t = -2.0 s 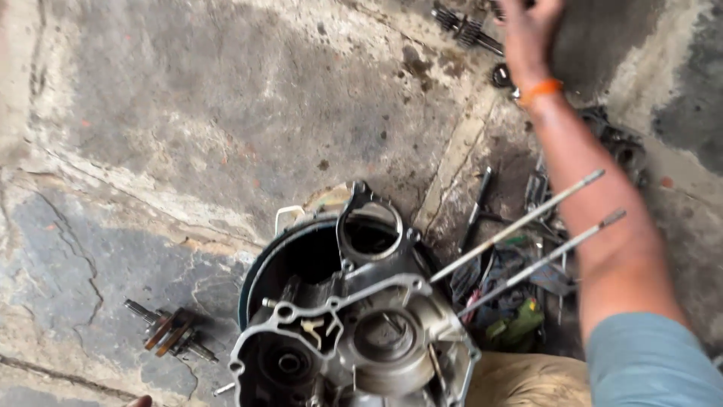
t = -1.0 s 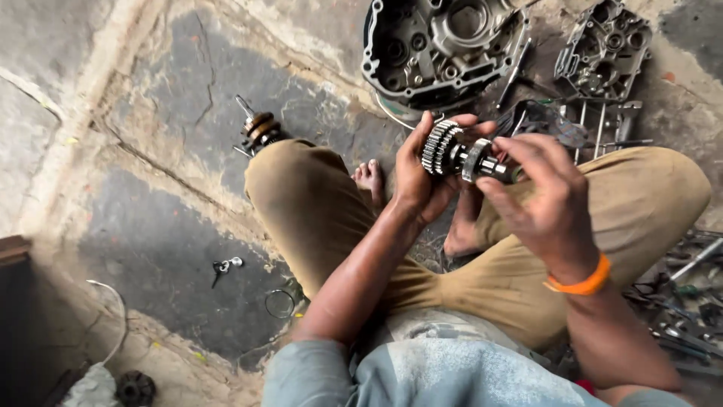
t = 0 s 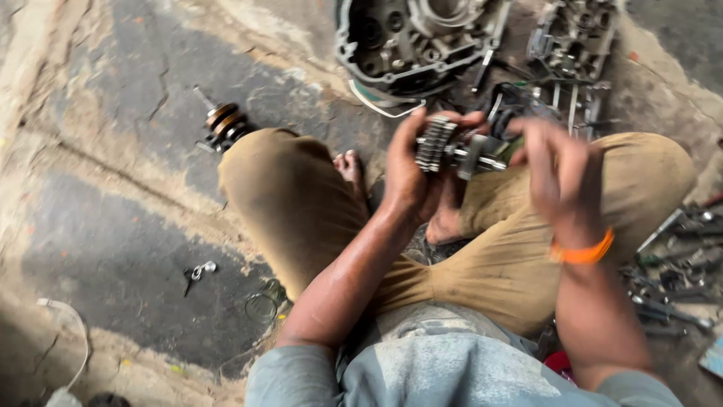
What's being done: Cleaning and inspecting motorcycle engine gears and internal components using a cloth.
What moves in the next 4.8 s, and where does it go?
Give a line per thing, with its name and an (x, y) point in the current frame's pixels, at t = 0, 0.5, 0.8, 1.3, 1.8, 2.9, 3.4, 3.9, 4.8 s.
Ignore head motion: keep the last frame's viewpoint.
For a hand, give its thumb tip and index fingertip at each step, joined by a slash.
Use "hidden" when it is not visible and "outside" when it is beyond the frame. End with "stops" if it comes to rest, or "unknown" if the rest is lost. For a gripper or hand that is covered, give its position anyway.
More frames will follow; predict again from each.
steel transmission gear shaft: (454, 151) (457, 131) (460, 128) (452, 129) hidden (452, 141) stops
green cloth: hidden (508, 152) (547, 156) (471, 99) (452, 125) (452, 187) (444, 123) (532, 120) (619, 158)
left hand: (418, 110)/(459, 119) (413, 104)/(452, 103) (421, 104)/(453, 97) (433, 116)/(455, 103) (442, 118)/(455, 119) (435, 121)/(451, 117) (431, 120)/(453, 107) (422, 118)/(450, 108) (423, 122)/(451, 107)
right hand: (530, 124)/(518, 121) (506, 155)/(516, 150) (576, 139)/(575, 136) (477, 137)/(485, 103) (491, 103)/(497, 65) (492, 223)/(494, 217) (486, 147)/(488, 121) (529, 167)/(529, 135) (692, 171)/(690, 152)

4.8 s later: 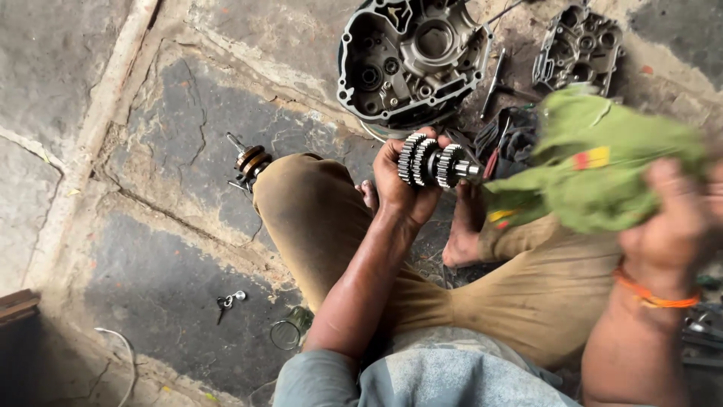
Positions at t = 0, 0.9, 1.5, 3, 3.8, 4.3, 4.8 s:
steel transmission gear shaft: (435, 163) (433, 165) (431, 165) (453, 173) (456, 165) (462, 174) (469, 215)
green cloth: (599, 164) (454, 206) (472, 275) (512, 184) (505, 227) (431, 177) (488, 167)
left hand: (409, 145)/(432, 130) (412, 146)/(434, 139) (403, 144)/(429, 136) (423, 152)/(452, 145) (441, 153)/(458, 137) (440, 141)/(452, 161) (468, 166)/(477, 194)
right hand: (650, 165)/(650, 149) (475, 190)/(471, 174) (479, 152)/(460, 146) (544, 157)/(526, 145) (561, 168)/(567, 161) (474, 218)/(480, 195) (507, 221)/(491, 218)

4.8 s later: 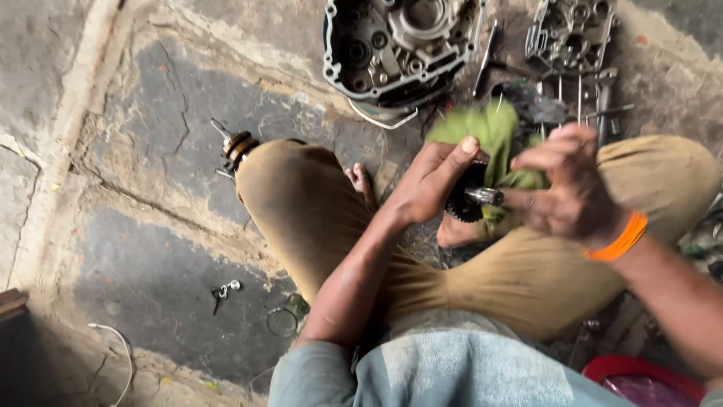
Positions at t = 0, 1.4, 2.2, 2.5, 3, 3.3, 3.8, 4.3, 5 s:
steel transmission gear shaft: (469, 192) hidden hidden (459, 158) (456, 162) (460, 165) (465, 169) (443, 167) (450, 184)
green cloth: (488, 141) (490, 169) (488, 214) (480, 223) (612, 176) (467, 179) (529, 222) (518, 96) (488, 163)
left hand: (467, 140)/(477, 170) (480, 159)/(479, 138) (504, 172)/(480, 164) (475, 175)/(468, 126) (410, 134)/(469, 141) (448, 164)/(443, 176) (468, 176)/(469, 134) (397, 125)/(466, 136) (415, 156)/(465, 154)
right hand: (508, 197)/(492, 195) (506, 202)/(518, 173) (488, 169)/(496, 145) (542, 188)/(519, 155) (595, 228)/(523, 171) (466, 209)/(464, 186) (548, 186)/(551, 163) (497, 154)/(470, 131) (485, 202)/(452, 170)

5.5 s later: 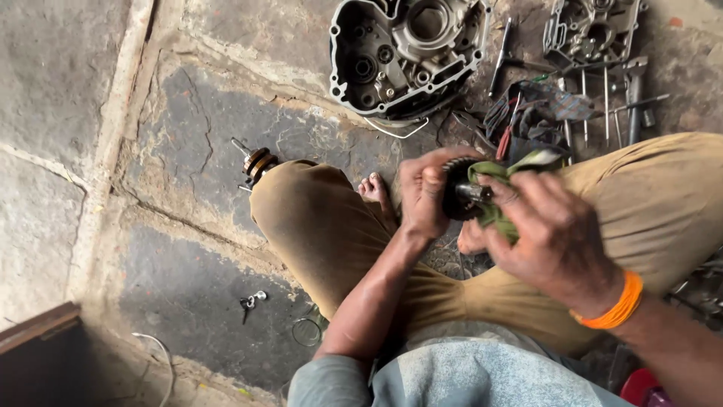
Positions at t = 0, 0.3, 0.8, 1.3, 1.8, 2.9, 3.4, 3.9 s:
steel transmission gear shaft: (464, 190) (464, 185) (447, 174) (435, 170) (456, 182) hidden hidden (488, 166)
green cloth: (503, 187) (468, 241) (447, 226) (458, 192) (406, 198) stops
left hand: (437, 175)/(477, 157) (439, 189)/(464, 150) (394, 156)/(453, 144) (378, 121)/(467, 141) (387, 137)/(463, 147) unknown
right hand: (478, 223)/(478, 180) (460, 241)/(477, 199) (470, 229)/(454, 195) (465, 200)/(482, 159) (479, 224)/(487, 136) unknown

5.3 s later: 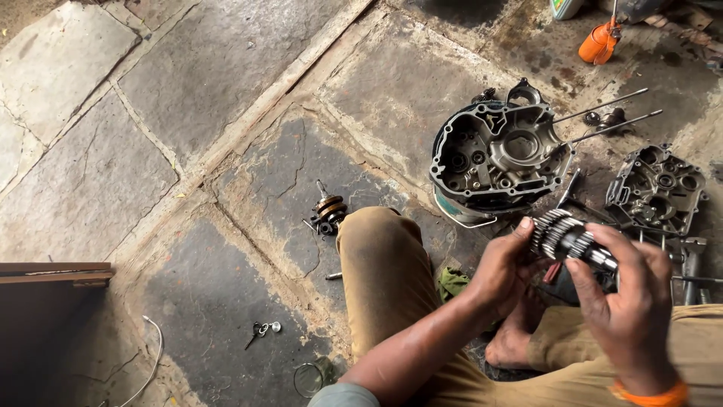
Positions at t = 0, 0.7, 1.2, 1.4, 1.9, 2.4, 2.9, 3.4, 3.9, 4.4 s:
steel transmission gear shaft: (571, 241) (563, 246) (585, 264) (590, 261) (592, 249) (596, 251) (588, 248) (592, 252) (589, 249) (580, 249)
left hand: (525, 219)/(551, 233) (536, 230)/(556, 243) (556, 245)/(573, 262) (562, 246)/(577, 256) (571, 248)/(571, 231) (575, 249)/(578, 233) (575, 251)/(577, 235) (575, 251)/(577, 235) (570, 248)/(576, 237) (558, 245)/(566, 236)
right hand: (573, 261)/(604, 233) (555, 256)/(574, 220) (597, 268)/(624, 241) (611, 253)/(631, 245) (577, 263)/(599, 240) (586, 265)/(613, 248) (584, 259)/(610, 240) (570, 257)/(604, 231) (566, 258)/(603, 236) (571, 273)/(604, 240)

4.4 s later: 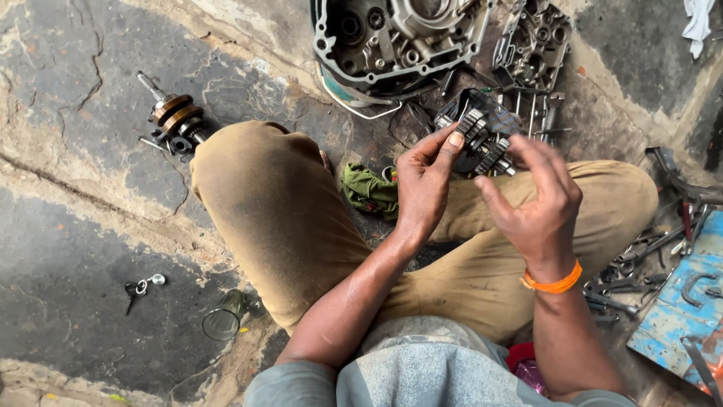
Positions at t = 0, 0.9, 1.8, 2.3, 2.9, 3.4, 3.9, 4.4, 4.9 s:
steel transmission gear shaft: (478, 140) (480, 137) (467, 149) (477, 203) (479, 190) (482, 179) (466, 165) (485, 164) (506, 153)
left hand: (457, 139)/(461, 124) (476, 150)/(469, 120) (439, 132)/(448, 128) (457, 177)/(481, 161) (461, 171)/(488, 149) (459, 148)/(477, 143) (449, 144)/(460, 140) (459, 141)/(477, 133) (479, 142)/(495, 138)
right hand: (480, 179)/(520, 138) (517, 158)/(494, 134) (503, 130)/(480, 117) (459, 245)/(516, 219) (458, 223)/(517, 188) (471, 218)/(527, 177) (466, 203)/(496, 178) (482, 195)/(508, 146) (525, 176)/(533, 138)

